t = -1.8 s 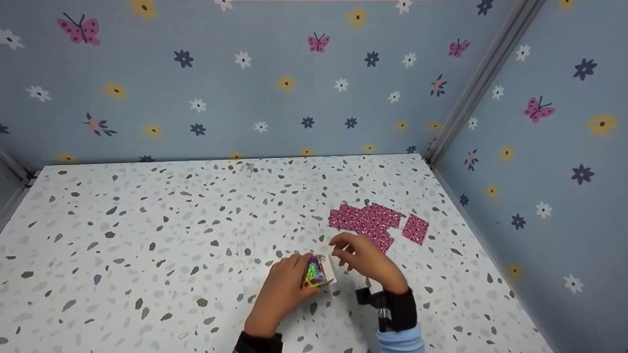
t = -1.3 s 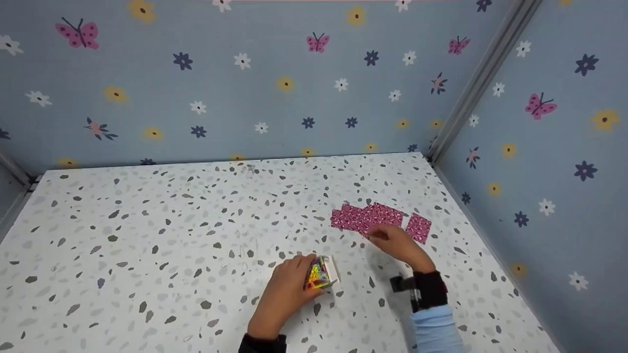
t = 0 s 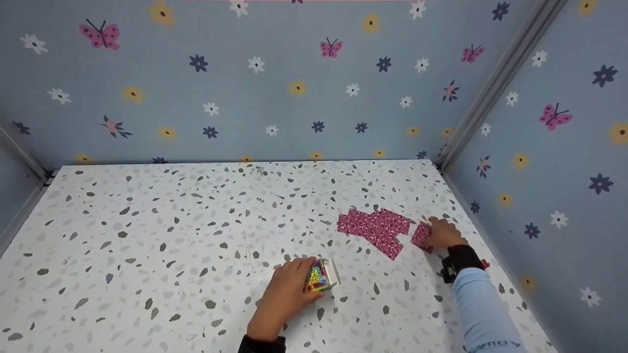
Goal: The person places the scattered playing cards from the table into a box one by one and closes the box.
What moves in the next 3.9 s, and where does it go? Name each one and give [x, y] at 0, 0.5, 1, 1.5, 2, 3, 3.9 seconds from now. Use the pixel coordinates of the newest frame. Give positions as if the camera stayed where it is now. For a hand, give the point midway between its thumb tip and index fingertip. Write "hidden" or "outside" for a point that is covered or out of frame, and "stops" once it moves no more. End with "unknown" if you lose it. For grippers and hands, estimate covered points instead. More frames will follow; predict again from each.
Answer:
pink patterned playing card: [424, 236] [426, 250] [428, 245] [413, 239] [387, 244] [344, 255] [341, 261]
right hand: [415, 226] [424, 242] [432, 234] [411, 218] [388, 225] [347, 240] [343, 246]

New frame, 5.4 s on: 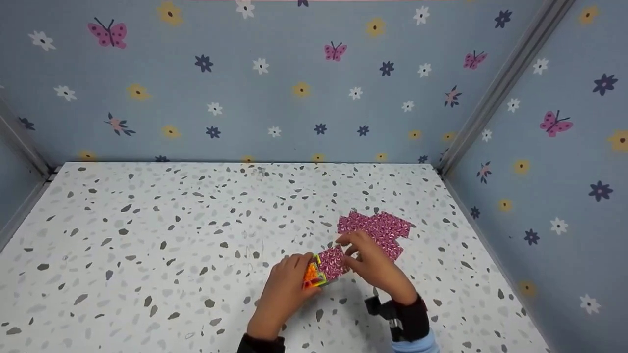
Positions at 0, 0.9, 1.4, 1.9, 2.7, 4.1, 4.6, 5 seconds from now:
pink patterned playing card: [388, 247] [388, 247] [388, 247] [388, 247] [386, 246] [384, 247] [371, 250] [348, 253]
right hand: [332, 247] [320, 253] [320, 252] [324, 254] [388, 241] [386, 245] [376, 243] [353, 238]

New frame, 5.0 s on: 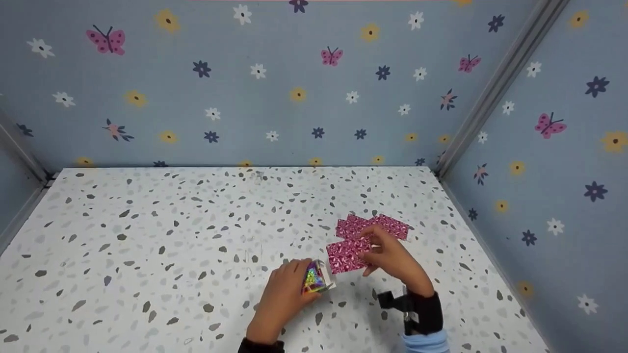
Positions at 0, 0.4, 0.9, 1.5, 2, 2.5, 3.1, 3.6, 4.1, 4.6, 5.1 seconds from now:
pink patterned playing card: [346, 256] [339, 266] [333, 268] [326, 271] hidden hidden hidden hidden hidden hidden hidden
pink patterned playing card: [359, 227] [359, 227] [359, 227] [359, 227] [359, 227] [359, 227] [356, 228] [353, 228] [348, 234] [354, 243] [361, 247]
right hand: [352, 241] [340, 252] [332, 248] [324, 258] [322, 258] [344, 241] [342, 224] [338, 223] [337, 227] [345, 230] [354, 227]

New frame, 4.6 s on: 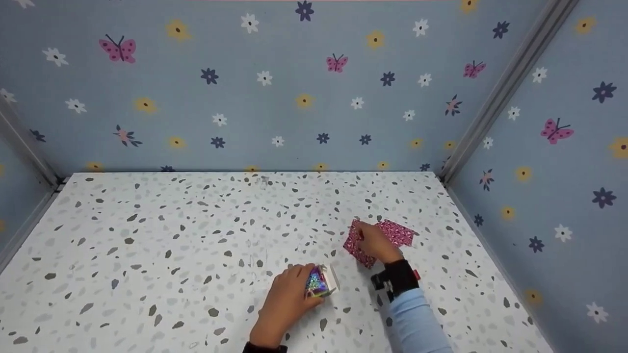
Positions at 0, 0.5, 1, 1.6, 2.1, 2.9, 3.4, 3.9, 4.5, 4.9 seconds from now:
pink patterned playing card: [359, 248] [366, 253] [367, 258] [352, 255] [342, 263] [342, 266] [338, 266] [334, 271] [329, 274] hidden
right hand: [350, 236] [359, 232] [362, 233] [354, 233] [343, 245] [340, 246] [335, 249] [330, 255] [325, 258] [322, 262]

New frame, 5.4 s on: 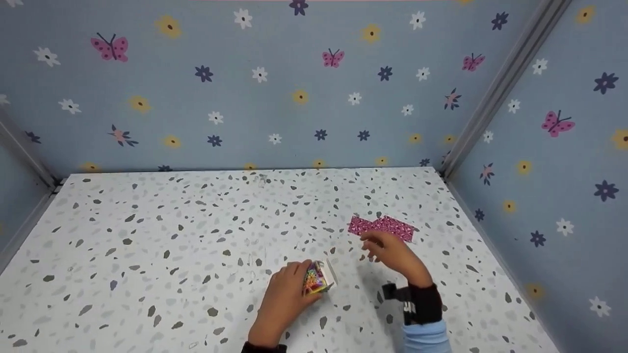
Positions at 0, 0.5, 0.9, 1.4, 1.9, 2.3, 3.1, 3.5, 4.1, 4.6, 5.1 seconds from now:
pink patterned playing card: [363, 227] [364, 227] [363, 228] [363, 228] [362, 229] [361, 231] [361, 246] [347, 251] [340, 263] [340, 262] [338, 270]
right hand: [354, 238] [365, 224] [362, 222] [362, 223] [361, 226] [362, 227] [360, 235] [346, 239] [338, 250] [340, 247] [336, 253]

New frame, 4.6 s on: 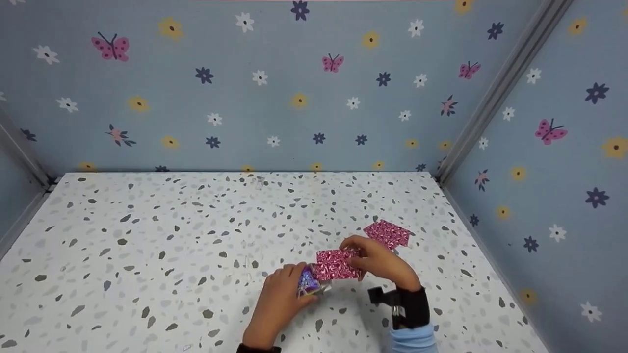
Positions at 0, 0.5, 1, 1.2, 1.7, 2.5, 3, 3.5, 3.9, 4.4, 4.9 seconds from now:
pink patterned playing card: [338, 264] [335, 272] [335, 273] [334, 273] [332, 272] [325, 273] [321, 275] [318, 276] hidden hidden hidden
right hand: [337, 250] [333, 256] [332, 257] [332, 256] [327, 253] [324, 256] [318, 260] [316, 261] [317, 259] [347, 246] [375, 232]

